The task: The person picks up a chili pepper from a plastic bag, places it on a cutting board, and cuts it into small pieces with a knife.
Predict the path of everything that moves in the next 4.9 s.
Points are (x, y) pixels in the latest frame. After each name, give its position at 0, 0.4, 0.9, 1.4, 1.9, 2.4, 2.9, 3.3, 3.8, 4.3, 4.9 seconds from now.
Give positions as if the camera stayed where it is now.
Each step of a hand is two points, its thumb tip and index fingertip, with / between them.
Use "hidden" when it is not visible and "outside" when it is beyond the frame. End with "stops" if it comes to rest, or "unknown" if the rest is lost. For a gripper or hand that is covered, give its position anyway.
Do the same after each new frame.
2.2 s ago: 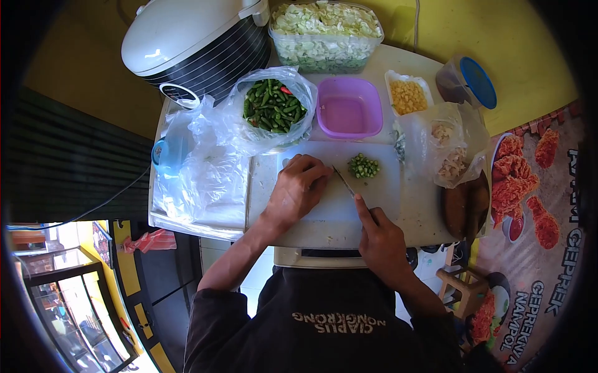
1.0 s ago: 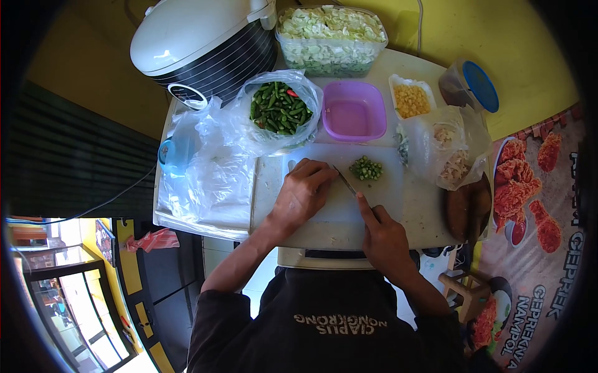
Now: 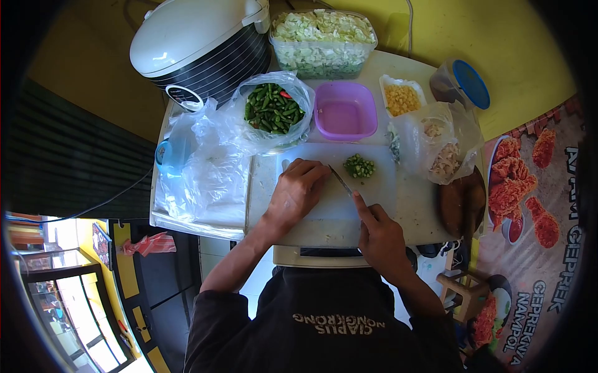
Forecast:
small kitchen knife: (351, 193) (338, 176) (355, 192) (350, 193) (340, 179) (357, 188) (349, 192) (339, 180) (355, 191) (335, 193) (358, 183)
left hand: (321, 178)/(326, 171) (321, 178)/(326, 171) (323, 177)/(326, 168) (325, 177)/(328, 169) (323, 177)/(326, 170) (324, 176)/(325, 170) (324, 177)/(325, 170) (324, 178)/(325, 171) (324, 177)/(327, 170) (310, 163)/(311, 146) (246, 117)/(252, 106)
right hand: (362, 224)/(355, 191) (348, 206)/(341, 171) (366, 223)/(360, 191) (358, 223)/(353, 191) (350, 210)/(344, 175) (365, 220)/(361, 187) (357, 223)/(353, 190) (350, 217)/(343, 179) (364, 223)/(360, 188) (347, 223)/(340, 191) (364, 217)/(363, 184)

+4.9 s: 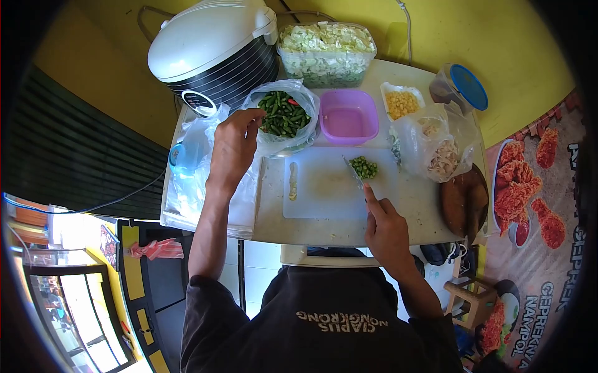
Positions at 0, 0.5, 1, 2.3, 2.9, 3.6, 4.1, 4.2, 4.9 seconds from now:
small kitchen knife: (362, 183) (361, 184) (362, 186) (357, 194) (360, 188) (356, 192) stops
green chili pepper: hidden (269, 123) (327, 169) (333, 173) stops
left hand: (257, 121)/(262, 111) (265, 123)/(265, 119) (321, 174)/(322, 167) (328, 175)/(330, 169) stops
right hand: (368, 216)/(366, 183) (369, 216)/(364, 185) (371, 218)/(366, 185) (367, 224)/(360, 193) (369, 219)/(363, 187) (371, 221)/(358, 190) (369, 221)/(354, 189) (372, 223)/(359, 192) (366, 223)/(359, 192)

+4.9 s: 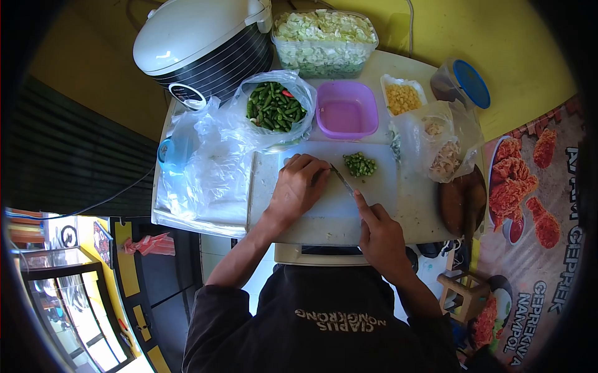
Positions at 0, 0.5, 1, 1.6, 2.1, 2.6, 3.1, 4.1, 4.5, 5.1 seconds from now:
small kitchen knife: (353, 191) (347, 185) (349, 190) (352, 188) (349, 191) (352, 193) (348, 191) (342, 183) (348, 189) (347, 195)
right hand: (363, 223)/(357, 190) (360, 221)/(349, 184) (361, 225)/(351, 189) (361, 221)/(356, 187) (359, 225)/(351, 190) (363, 226)/(356, 191) (357, 223)/(351, 188) (356, 219)/(345, 183) (360, 223)/(352, 188) (357, 225)/(352, 193)

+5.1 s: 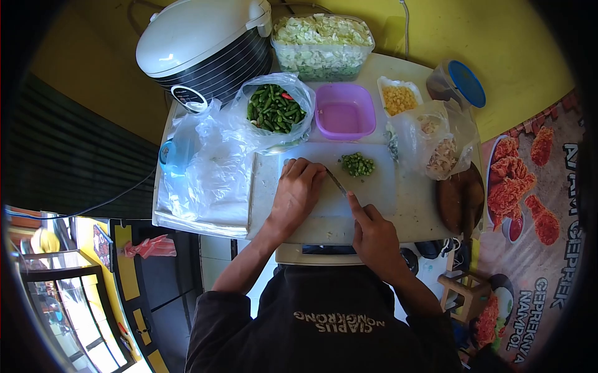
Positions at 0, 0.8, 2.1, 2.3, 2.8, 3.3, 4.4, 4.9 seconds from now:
small kitchen knife: (347, 194) (341, 189) (347, 198) (353, 192) (343, 186) (341, 177) (355, 183) (358, 186)
green chili pepper: hidden hidden hidden hidden hidden hidden (305, 142) (319, 173)
left hand: (319, 175)/(320, 170) (319, 175)/(320, 171) (318, 177)/(318, 172) (315, 175)/(317, 168) (311, 172)/(315, 164) (310, 173)/(315, 160) (301, 145)/(306, 134) (318, 184)/(317, 167)
right hand: (357, 224)/(351, 192) (353, 225)/(346, 188) (358, 231)/(352, 198) (361, 224)/(359, 191) (349, 223)/(349, 183) (348, 214)/(348, 175) (364, 217)/(360, 183) (368, 218)/(362, 185)

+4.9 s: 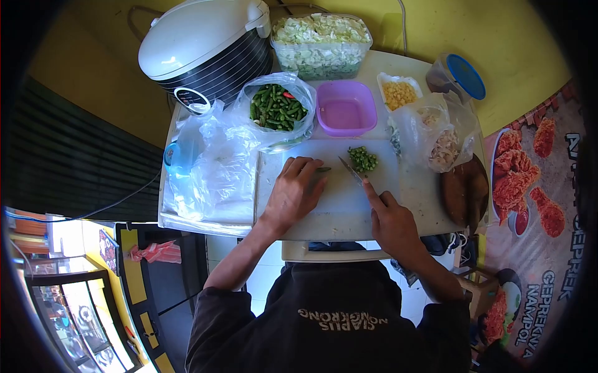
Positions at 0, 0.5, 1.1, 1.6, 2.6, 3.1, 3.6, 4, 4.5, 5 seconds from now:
small kitchen knife: (362, 181) (356, 189) (347, 183) (364, 175) (345, 175) (347, 170) (353, 184) (348, 181) (358, 179) (352, 187)
right hand: (373, 213)/(365, 180) (374, 218)/(358, 189) (367, 216)/(349, 181) (375, 210)/(367, 174) (363, 211)/(348, 174) (359, 207)/(352, 168) (367, 216)/(358, 183) (362, 213)/(352, 178) (368, 213)/(363, 177) (365, 223)/(356, 185)

